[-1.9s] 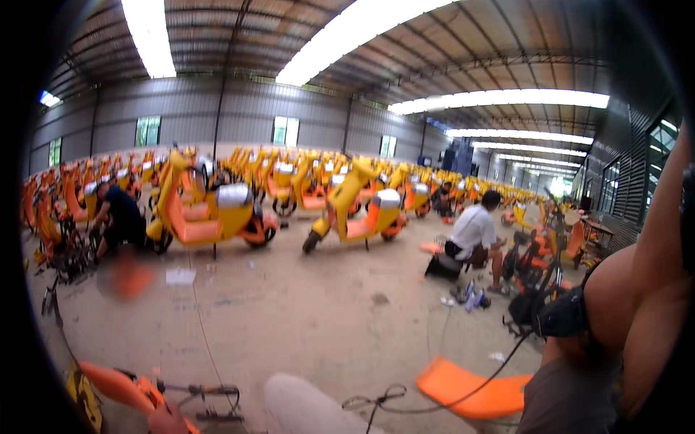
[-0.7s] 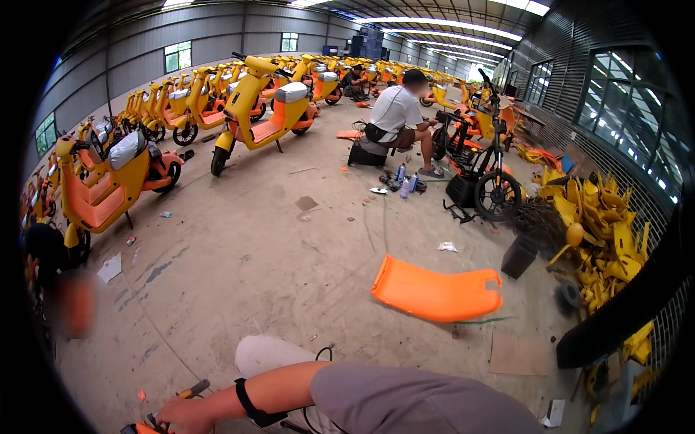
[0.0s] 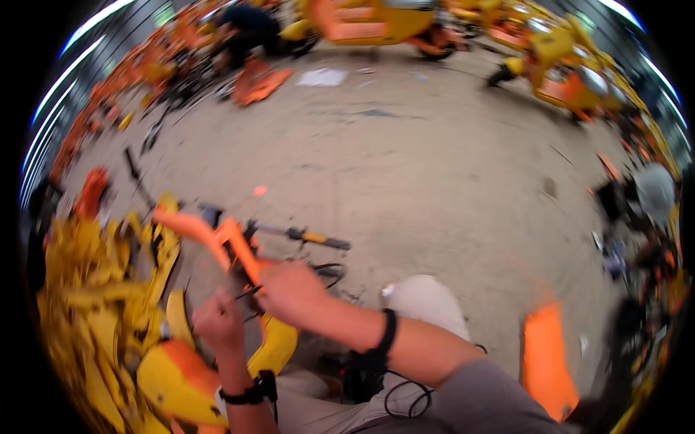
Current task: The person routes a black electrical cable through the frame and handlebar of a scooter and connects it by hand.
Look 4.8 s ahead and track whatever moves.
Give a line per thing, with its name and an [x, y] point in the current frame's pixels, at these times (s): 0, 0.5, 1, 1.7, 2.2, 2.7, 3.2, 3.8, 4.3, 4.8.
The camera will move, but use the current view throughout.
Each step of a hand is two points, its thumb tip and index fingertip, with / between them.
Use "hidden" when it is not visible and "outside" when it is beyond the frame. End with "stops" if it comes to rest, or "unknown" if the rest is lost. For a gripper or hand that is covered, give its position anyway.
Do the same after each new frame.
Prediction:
black electrical cable: [248, 292] [230, 295] [224, 287] [222, 275] [216, 296] [228, 286] [246, 296] [252, 274] [249, 278] [246, 277]
left hand: [221, 295]/[224, 312] [235, 326]/[222, 317] [253, 314]/[245, 306] [258, 313]/[254, 302] [209, 337]/[195, 325] [230, 295]/[222, 288] [231, 287]/[226, 293] [233, 285]/[229, 285] stops
right hand: [260, 296]/[271, 288] [267, 280]/[282, 276] [266, 269]/[271, 264] [264, 262]/[250, 243] [261, 279]/[247, 269] [253, 300]/[246, 291] [259, 296]/[248, 272] [285, 291]/[276, 258] [276, 282]/[270, 270] [272, 283]/[268, 273]

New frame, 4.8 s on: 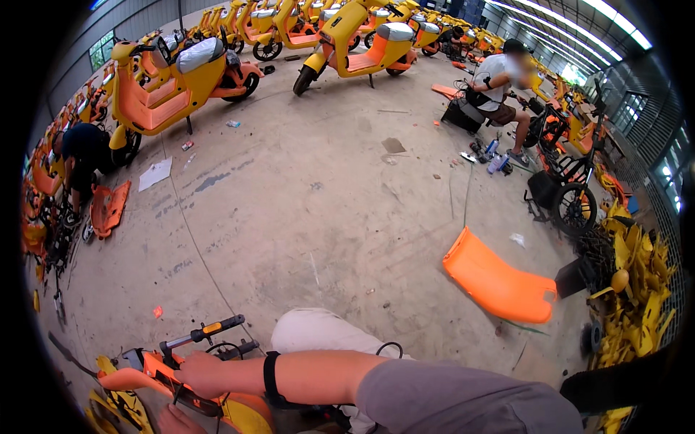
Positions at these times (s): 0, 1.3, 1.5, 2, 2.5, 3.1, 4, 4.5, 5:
black electrical cable: [177, 393] [187, 410] [188, 418] [195, 394] [205, 403] [206, 407] [194, 402] [186, 398] [179, 390]
left hand: [172, 404]/[170, 407] [183, 420]/[188, 433] [185, 426]/outside [191, 409]/[195, 422] [208, 413]/[209, 421] [209, 420]/[208, 424] [194, 418]/[196, 425] [185, 409]/[189, 423] [178, 404]/[183, 419]
right hand: [199, 386]/[191, 379] [205, 402]/[201, 396] [204, 406]/[198, 400] [212, 389]/[204, 381] [235, 397]/[221, 384] [239, 401]/[226, 386] [216, 397]/[204, 382] [211, 391]/[199, 383] [196, 376]/[183, 363]

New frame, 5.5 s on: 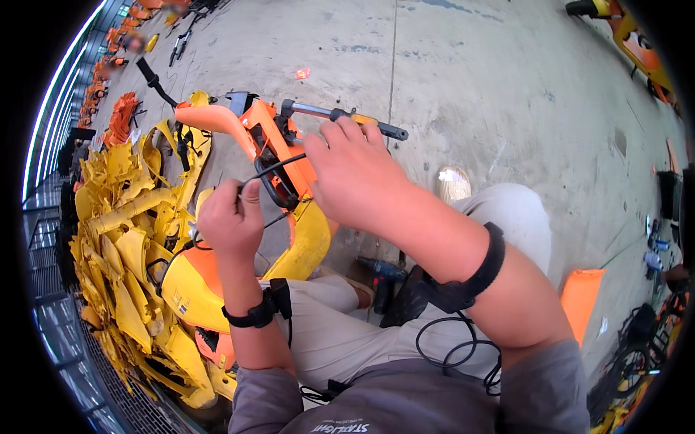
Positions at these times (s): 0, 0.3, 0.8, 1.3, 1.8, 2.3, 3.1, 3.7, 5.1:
black electrical cable: [274, 167] [279, 167] [261, 177] [259, 178] [251, 184] [276, 170] [263, 174] [253, 182] [262, 181]
left hand: [258, 175]/[243, 196] [271, 175]/[256, 197] [252, 181]/[242, 194] [261, 176]/[252, 186] [250, 185]/[245, 196] [282, 182]/[272, 192] [263, 181]/[250, 199] [253, 183]/[246, 190] [259, 181]/[250, 206]
right hand: [326, 172]/[321, 147] [322, 179]/[307, 146] [310, 179]/[289, 133] [279, 179]/[284, 162] [276, 193]/[277, 182] [294, 186]/[302, 179] [286, 190]/[290, 181] [273, 188]/[275, 181] [275, 198]/[280, 192]

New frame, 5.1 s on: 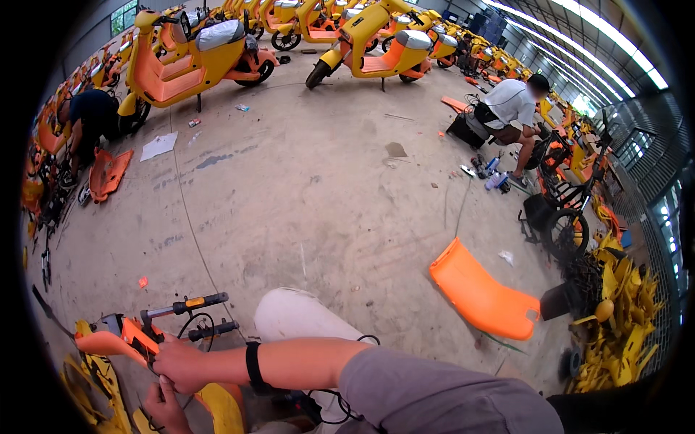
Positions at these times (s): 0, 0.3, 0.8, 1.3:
black electrical cable: [159, 375] [152, 377] [152, 384] [148, 398]
left hand: [157, 377]/[164, 397] [151, 377]/[160, 393] [157, 386]/[153, 378] [156, 396]/[165, 394]
right hand: [172, 382]/[172, 377] [166, 383]/[165, 379] [166, 395]/[149, 385] [173, 403]/[151, 395]

